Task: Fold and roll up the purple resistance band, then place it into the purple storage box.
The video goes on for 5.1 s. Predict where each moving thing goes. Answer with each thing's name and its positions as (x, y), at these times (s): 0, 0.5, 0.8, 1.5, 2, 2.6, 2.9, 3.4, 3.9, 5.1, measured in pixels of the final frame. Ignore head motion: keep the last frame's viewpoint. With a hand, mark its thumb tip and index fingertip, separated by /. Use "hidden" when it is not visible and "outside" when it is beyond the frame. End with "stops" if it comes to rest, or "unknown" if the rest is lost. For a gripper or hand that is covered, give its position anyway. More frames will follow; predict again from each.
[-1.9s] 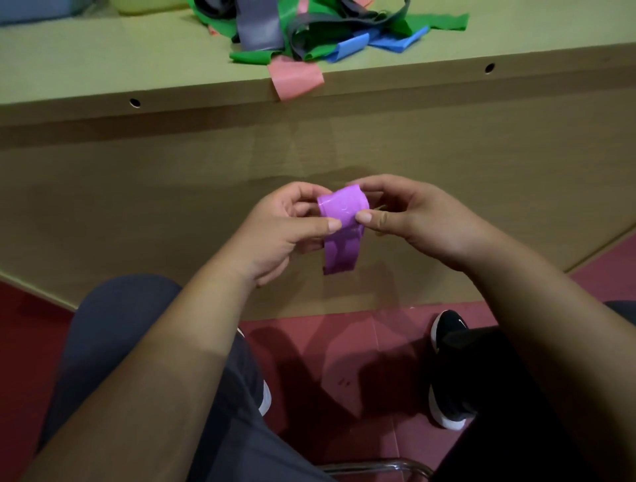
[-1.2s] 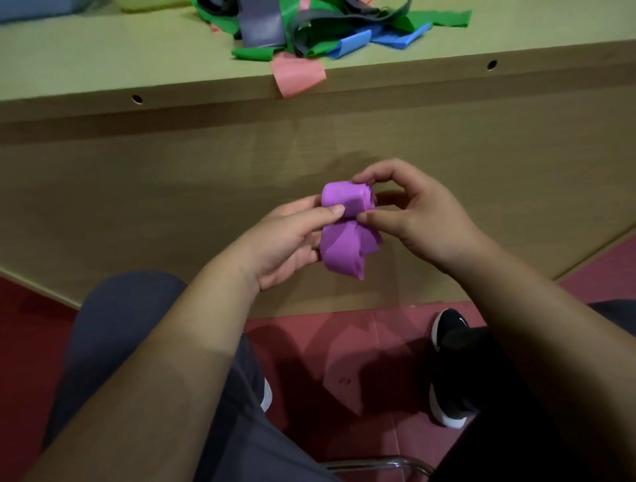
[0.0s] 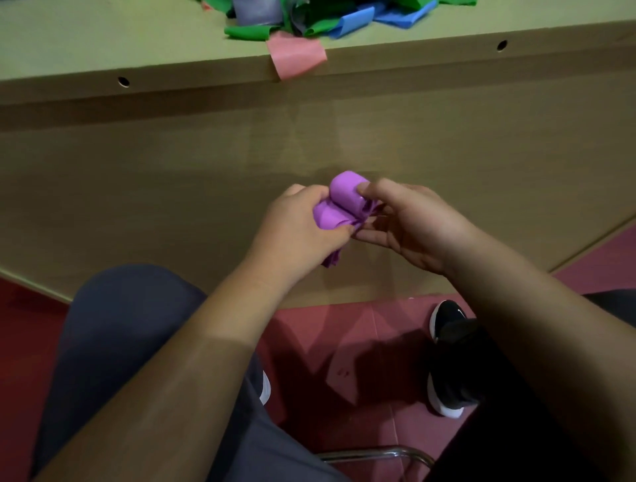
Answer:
purple resistance band: (344, 204) (349, 203) (349, 205) (347, 219) (344, 216) (346, 214) (347, 212) (349, 220) (338, 217) (350, 219)
left hand: (351, 227)/(340, 204) (349, 221)/(328, 196) (357, 227)/(332, 213) (344, 230)/(329, 220) (346, 224)/(335, 227) (338, 223)/(339, 217) (335, 229)/(333, 217) (343, 233)/(350, 215) (330, 216)/(338, 197) (332, 250)/(336, 226)
right hand: (358, 193)/(350, 199) (354, 198)/(373, 196) (356, 191)/(367, 200) (355, 193)/(357, 199) (356, 202)/(360, 194) (356, 214)/(359, 185) (360, 215)/(363, 186) (368, 219)/(364, 198) (358, 207)/(352, 195) (369, 193)/(352, 218)

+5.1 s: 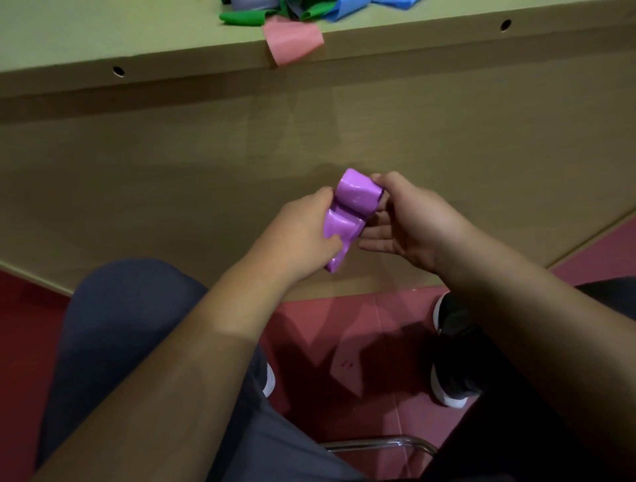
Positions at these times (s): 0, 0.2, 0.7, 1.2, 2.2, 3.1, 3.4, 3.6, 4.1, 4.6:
purple resistance band: (351, 209) (356, 210) (353, 211) (368, 196) (366, 201) (360, 201) (363, 199) (368, 199) (371, 200) (362, 205)
left hand: (333, 240)/(337, 216) (342, 244)/(336, 223) (335, 222)/(339, 192) (322, 205)/(352, 163) (340, 198)/(341, 189) (350, 219)/(341, 181) (356, 233)/(348, 178) (356, 244)/(350, 180) (353, 242)/(363, 176) (338, 238)/(364, 177)
right hand: (370, 182)/(352, 209) (374, 192)/(365, 216) (353, 184)/(349, 206) (379, 180)/(357, 193) (375, 175)/(354, 193) (378, 168)/(362, 185) (382, 173)/(360, 186) (386, 173)/(364, 184) (383, 177)/(362, 182) (372, 182)/(353, 188)

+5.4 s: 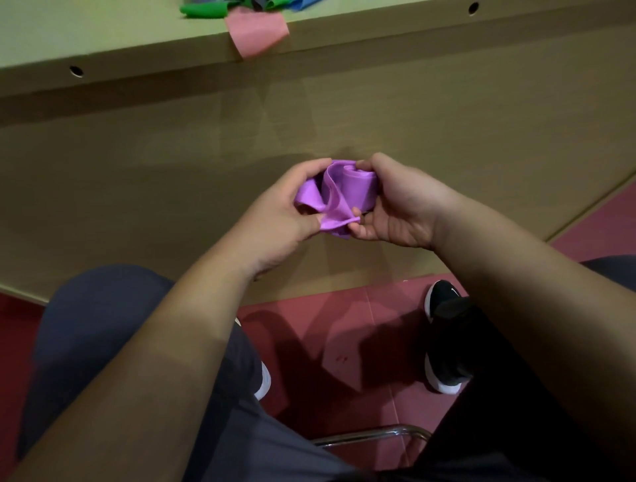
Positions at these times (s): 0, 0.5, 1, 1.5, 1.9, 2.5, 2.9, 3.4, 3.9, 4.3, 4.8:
purple resistance band: (342, 194) (346, 192) (344, 196) (352, 201) (357, 198) (349, 201) (351, 200) (348, 205) (354, 206) (348, 212) (335, 219)
left hand: (327, 224)/(329, 170) (355, 249)/(338, 171) (307, 232)/(329, 169) (345, 237)/(328, 174) (361, 250)/(340, 203) (293, 224)/(300, 223) (329, 208)/(301, 220) (313, 203)/(324, 186) (315, 205)/(339, 193) (314, 208)/(332, 193) (306, 212)/(327, 206)
right hand: (353, 173)/(334, 183) (359, 172)/(338, 182) (356, 177)/(349, 187) (356, 178)/(343, 188) (361, 176)/(341, 188) (356, 183)/(349, 195) (354, 183)/(349, 194) (349, 183)/(341, 197) (356, 177)/(344, 196) (352, 175)/(338, 195) (350, 177)/(337, 202)

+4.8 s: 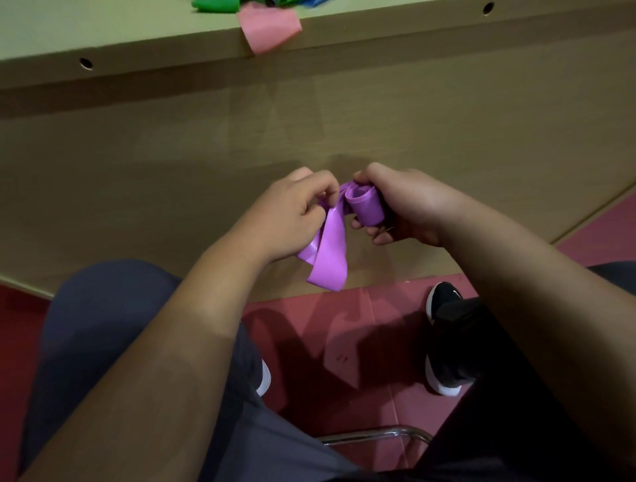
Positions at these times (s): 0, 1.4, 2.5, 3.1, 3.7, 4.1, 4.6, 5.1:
purple resistance band: (341, 219) (342, 228) (344, 207) (347, 182) (359, 112) outside outside outside
left hand: (312, 211)/(334, 205) (334, 230)/(340, 214) (341, 197)/(350, 182) (331, 197)/(338, 175) (339, 155)/(339, 97) outside outside outside
right hand: (357, 176)/(343, 202) (361, 184)/(354, 210) (344, 191)/(353, 166) (353, 199)/(353, 164) (384, 117)/(379, 82) outside outside outside

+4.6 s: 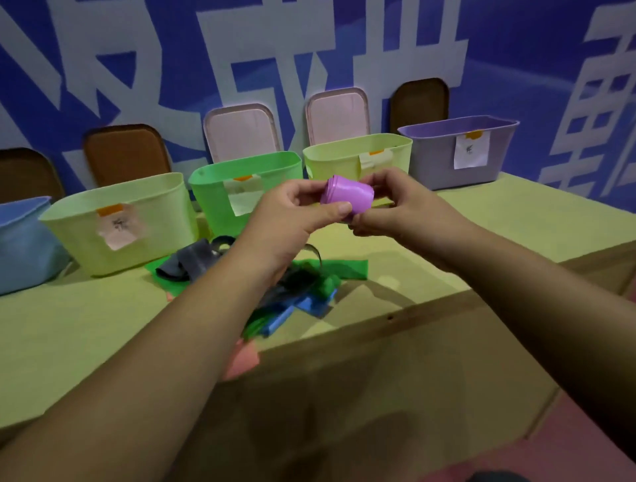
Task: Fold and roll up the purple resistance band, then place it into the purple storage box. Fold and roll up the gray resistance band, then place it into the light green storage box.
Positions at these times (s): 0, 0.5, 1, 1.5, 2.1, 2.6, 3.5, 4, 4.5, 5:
purple resistance band: (348, 195) (402, 102) (475, 70) (469, 138) (474, 163) (466, 158) (466, 158) hidden hidden hidden
gray resistance band: (296, 281) (296, 281) (296, 281) (296, 281) (296, 281) (296, 281) (296, 281) (296, 281) (274, 299) (272, 298)
left hand: (354, 210)/(331, 188) (398, 88)/(386, 111) (476, 61)/(480, 66) (487, 113)/(467, 131) (486, 139)/(469, 161) (467, 132)/(466, 139) (253, 156)/(259, 161) (256, 285)/(257, 265) (256, 285)/(258, 265) (244, 283)/(257, 263)
right hand: (352, 222)/(357, 191) (405, 91)/(411, 87) (483, 55)/(483, 66) (513, 116)/(508, 115) (513, 118)/(507, 118) (518, 109)/(518, 114) (302, 142)/(295, 148) (273, 265)/(264, 261) (290, 259)/(288, 238) (304, 261)/(301, 238)

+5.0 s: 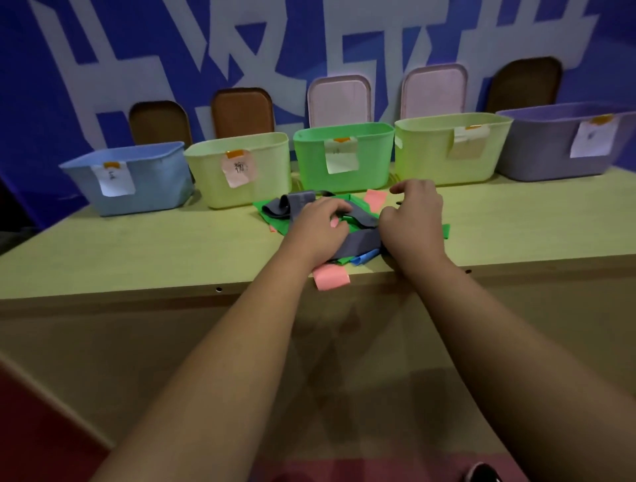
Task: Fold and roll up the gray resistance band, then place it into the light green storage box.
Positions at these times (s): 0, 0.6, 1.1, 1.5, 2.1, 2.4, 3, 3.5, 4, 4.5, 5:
gray resistance band: (362, 238) (384, 238) (392, 226) (383, 189) (376, 316) (372, 356) (372, 388) (380, 370) (379, 376) (389, 376) (390, 409)
left hand: (339, 223)/(350, 210) (362, 216)/(361, 224) (380, 208)/(372, 203) (403, 189)/(390, 140) (377, 306)/(381, 294) (373, 339)/(373, 339) (362, 355)/(368, 358) (359, 366)/(361, 343) (382, 379)/(377, 350) (387, 369)/(386, 353) (376, 387)/(336, 400)
right hand: (395, 211)/(394, 192) (432, 216)/(441, 206) (422, 170)/(415, 171) (413, 150)/(390, 167) (390, 291)/(392, 303) (383, 331)/(379, 351) (380, 373)/(363, 360) (389, 378)/(383, 363) (391, 391)/(392, 377) (415, 369)/(422, 368) (396, 383)/(406, 392)

